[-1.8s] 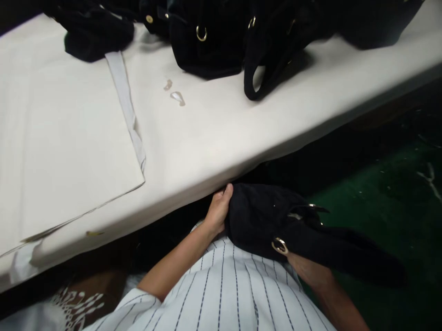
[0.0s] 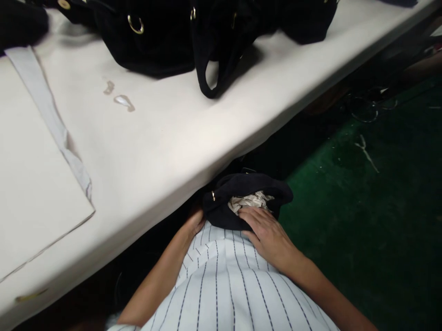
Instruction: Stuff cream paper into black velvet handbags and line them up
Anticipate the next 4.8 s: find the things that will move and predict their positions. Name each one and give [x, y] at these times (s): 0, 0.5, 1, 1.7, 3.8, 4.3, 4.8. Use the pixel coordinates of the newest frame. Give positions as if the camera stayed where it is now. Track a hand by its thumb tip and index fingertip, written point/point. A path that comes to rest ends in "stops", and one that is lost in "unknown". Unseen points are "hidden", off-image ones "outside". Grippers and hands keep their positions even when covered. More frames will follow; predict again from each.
black velvet handbag: [243, 200] [247, 207] [266, 226] [251, 199] [233, 170] [240, 178] [249, 188]
crumpled cream stuffing paper: [250, 201] [235, 220] [263, 215] [254, 187] hidden hidden [248, 190]
left hand: [214, 200]/[213, 196] [214, 204]/[229, 188] [254, 221]/[263, 195] [238, 193]/[250, 176] [234, 196]/[236, 175] unknown
right hand: [246, 229]/[238, 216] [249, 231]/[237, 233] [251, 236]/[242, 230] [254, 220]/[235, 215] unknown

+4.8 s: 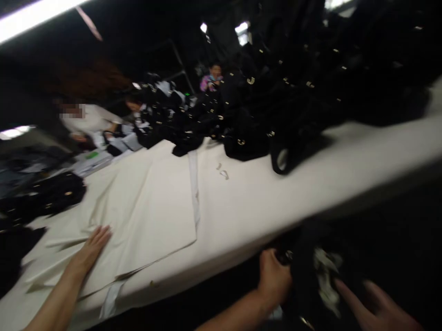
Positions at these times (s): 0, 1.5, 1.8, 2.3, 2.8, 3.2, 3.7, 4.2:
black velvet handbag: [328, 276] [335, 289] [333, 288] [337, 290] [338, 287] [331, 281] [329, 279] [346, 292]
crumpled cream stuffing paper: [327, 279] [342, 274] [339, 273] [343, 270] [342, 268] [334, 272] [333, 272] [354, 269]
left hand: [307, 257]/[295, 249] [329, 288]/[332, 275] [325, 286]/[329, 273] [327, 287]/[331, 278] [333, 282]/[322, 268] [330, 274]/[318, 266] [332, 277]/[321, 269] [346, 292]/[335, 274]

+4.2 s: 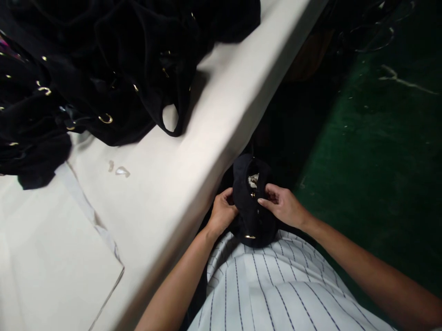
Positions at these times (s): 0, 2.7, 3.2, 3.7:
black velvet handbag: [253, 201] outside [93, 287] [64, 233]
left hand: [252, 202]/[246, 194] outside/[167, 206] outside/[89, 279] [72, 277]/[78, 255]

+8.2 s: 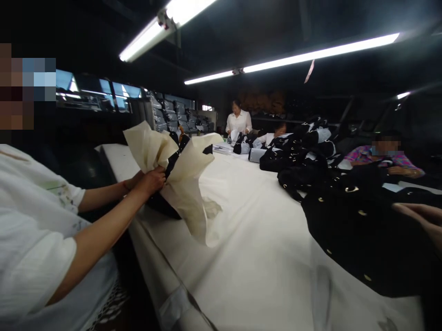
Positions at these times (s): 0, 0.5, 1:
left hand: [314, 263]/[336, 289] [392, 330]/outside outside

